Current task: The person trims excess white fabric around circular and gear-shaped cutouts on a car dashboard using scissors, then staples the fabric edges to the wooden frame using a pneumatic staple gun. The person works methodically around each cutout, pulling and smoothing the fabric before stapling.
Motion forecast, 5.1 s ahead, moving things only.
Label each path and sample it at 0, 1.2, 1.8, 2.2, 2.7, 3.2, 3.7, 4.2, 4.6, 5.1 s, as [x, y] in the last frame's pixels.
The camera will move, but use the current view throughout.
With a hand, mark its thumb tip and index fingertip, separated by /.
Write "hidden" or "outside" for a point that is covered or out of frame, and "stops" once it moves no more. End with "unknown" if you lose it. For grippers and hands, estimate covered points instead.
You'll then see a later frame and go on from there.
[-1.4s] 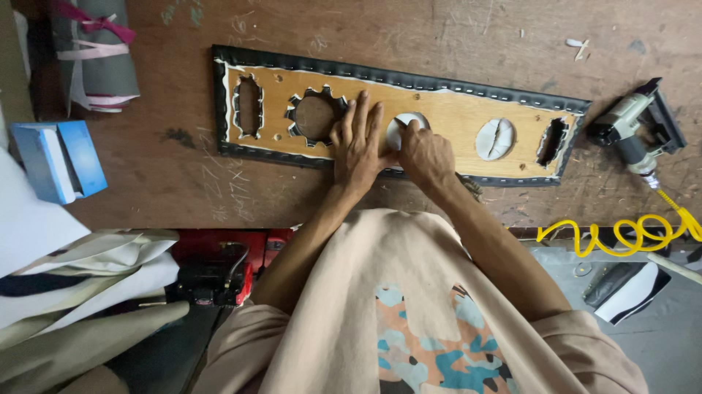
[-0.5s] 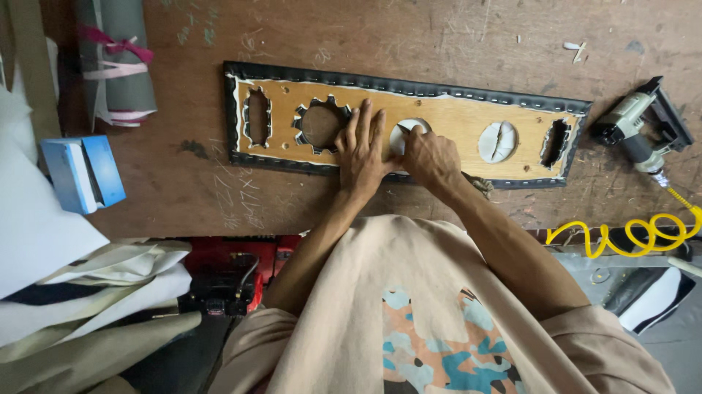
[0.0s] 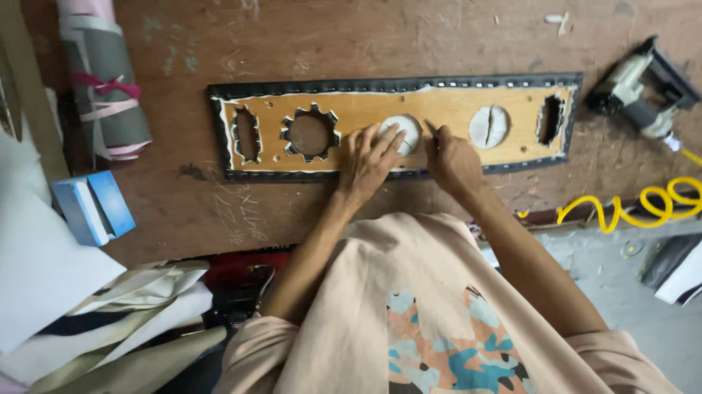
metal scissors: [450, 155] [465, 158] [465, 156] [462, 154] [484, 110] [438, 74] [416, 80] [412, 84] [412, 85] [445, 56]
left hand: [402, 158]/[403, 130] [396, 155]/[392, 148] [399, 142]/[402, 130] [399, 150]/[400, 141] [405, 147]/[405, 141] [402, 141]/[405, 140] [403, 143]/[405, 145] [405, 138]/[410, 140] [406, 137]/[407, 146] [403, 147]/[404, 144]
right hand: [427, 139]/[440, 142] [438, 137]/[453, 146] [441, 134]/[451, 144] [441, 132]/[448, 143] [432, 121]/[441, 121] [421, 115]/[424, 108] [425, 141]/[408, 118] [414, 133]/[418, 121] [418, 138]/[424, 124] [427, 112]/[429, 91]

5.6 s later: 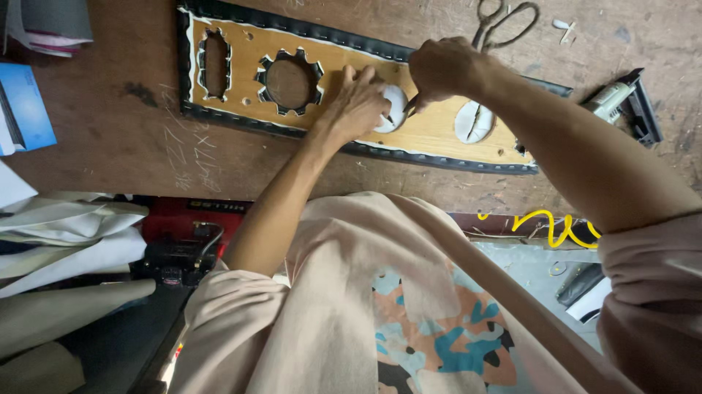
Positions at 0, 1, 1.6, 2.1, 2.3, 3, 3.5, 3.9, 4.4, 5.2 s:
metal scissors: [467, 57] [428, 53] [429, 57] [430, 55] [427, 52] [427, 56] [432, 53] [435, 58] [429, 58] [497, 34]
left hand: [374, 122]/[380, 116] [388, 118]/[391, 117] [385, 116]/[387, 117] [386, 108]/[386, 113] [388, 112]/[386, 110] [389, 107]/[389, 103] stops
right hand: [417, 115]/[433, 94] [397, 123]/[394, 96] [396, 126]/[406, 107] [393, 123]/[379, 95] [399, 125]/[400, 109] [390, 124]/[404, 110] [388, 126]/[398, 107] [391, 123]/[388, 100] [388, 124]/[388, 105] [426, 80]/[449, 77]

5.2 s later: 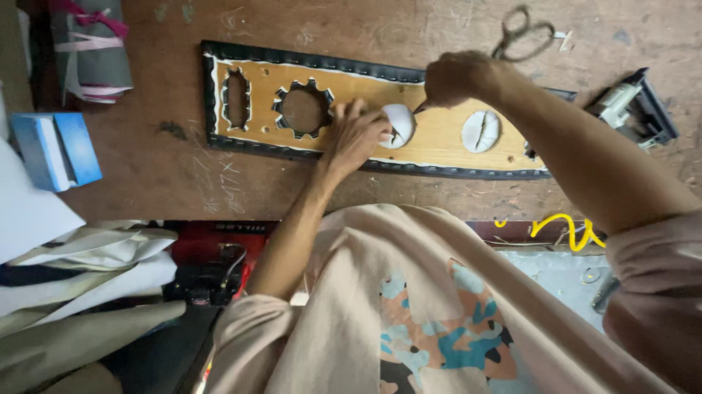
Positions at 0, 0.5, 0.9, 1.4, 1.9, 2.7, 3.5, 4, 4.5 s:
metal scissors: [483, 63] [468, 110] [462, 121] [448, 119] [442, 111] [444, 112] [440, 118] [441, 123] [444, 129]
left hand: [387, 135]/[388, 132] [386, 128]/[389, 128] [384, 139]/[389, 131] [378, 131]/[385, 129] [370, 117]/[379, 126] [376, 112]/[382, 119] [376, 116]/[386, 121] [383, 126]/[386, 126] [387, 129]/[387, 127]
right hand: [421, 108]/[442, 104] [423, 122]/[428, 115] [417, 131]/[419, 118] [409, 132]/[413, 129] [408, 131]/[391, 119] [407, 133]/[406, 123] [408, 136]/[394, 123] [403, 135]/[392, 125] [405, 137]/[401, 129]

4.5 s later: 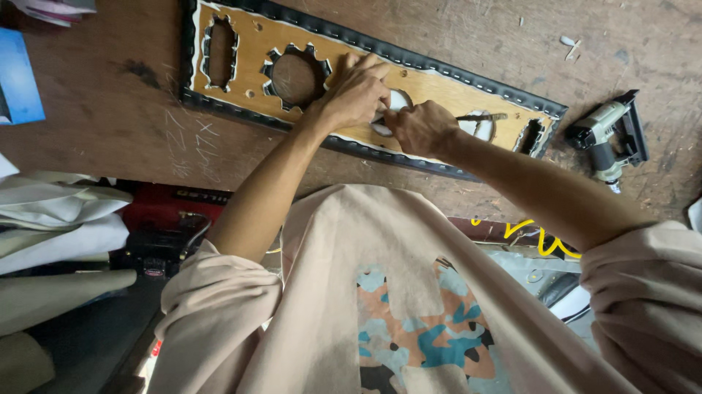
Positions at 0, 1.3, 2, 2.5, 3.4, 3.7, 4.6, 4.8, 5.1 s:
metal scissors: [441, 120] [426, 133] [424, 131] [424, 128] [425, 130] [424, 132] [427, 137] [438, 146] [457, 177]
left hand: [381, 111]/[382, 109] [365, 117]/[363, 110] [370, 118]/[371, 112] [373, 117]/[371, 112] [372, 119]/[368, 116] [370, 117]/[368, 113] [373, 116]/[373, 113] [369, 114]/[374, 105] [391, 92]/[393, 56]
right hand: [399, 123]/[396, 113] [394, 117]/[398, 110] [385, 120]/[389, 107] [372, 123]/[391, 110] [379, 112]/[391, 109] [381, 117]/[391, 112] [388, 120]/[397, 115] [419, 126]/[424, 129] [444, 150]/[449, 159]

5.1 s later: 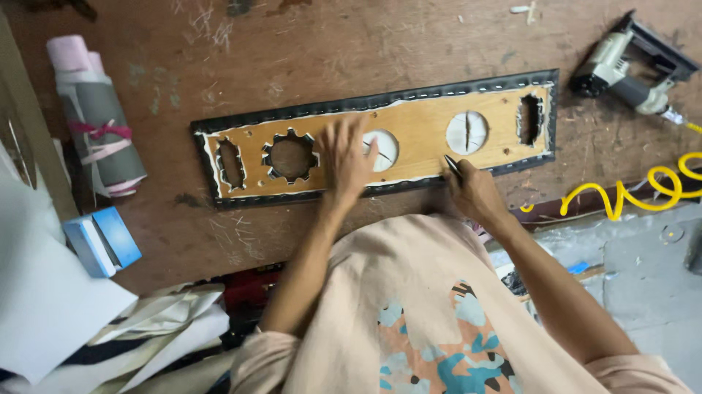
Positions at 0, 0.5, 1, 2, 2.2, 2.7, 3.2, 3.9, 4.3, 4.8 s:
wooden dashboard panel with black trim: [378, 140] [390, 143] outside [328, 139] stops
metal scissors: [472, 190] [478, 192] [511, 172] [384, 167] [380, 168] [379, 175] [378, 178] [393, 150] [386, 149] [386, 148]
left hand: [376, 143]/[364, 116] [394, 129]/[380, 116] [288, 49]/outside [344, 183]/[338, 167] [347, 183]/[343, 166] [340, 155]/[329, 162] [341, 144]/[334, 148] [335, 149]/[331, 152] stops
right hand: [447, 171]/[459, 176] [455, 175]/[459, 178] [487, 152]/[484, 158] [352, 161]/[340, 141] [346, 160]/[332, 136] [353, 167]/[337, 135] [350, 168]/[340, 136] [360, 146]/[367, 145] [354, 147]/[355, 139] [355, 149]/[355, 138]

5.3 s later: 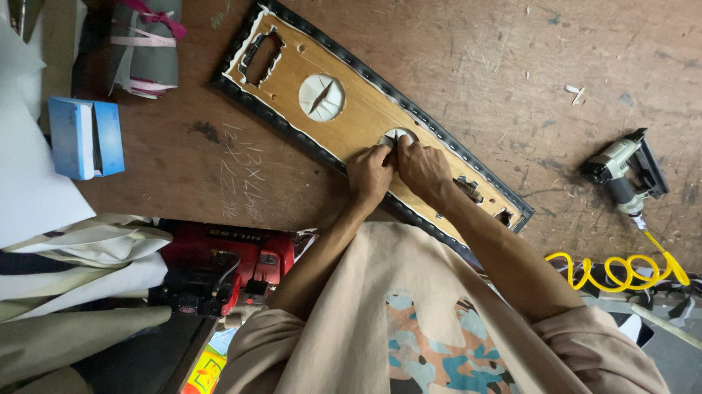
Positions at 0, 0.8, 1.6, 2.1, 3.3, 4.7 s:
metal scissors: [434, 170] [438, 170] [452, 161] [456, 152] [445, 139] [445, 143]
right hand: [397, 154]/[409, 148] [400, 154]/[411, 149] [419, 149]/[423, 150] [419, 154]/[427, 145] [405, 141]/[409, 132] [405, 147]/[411, 139]

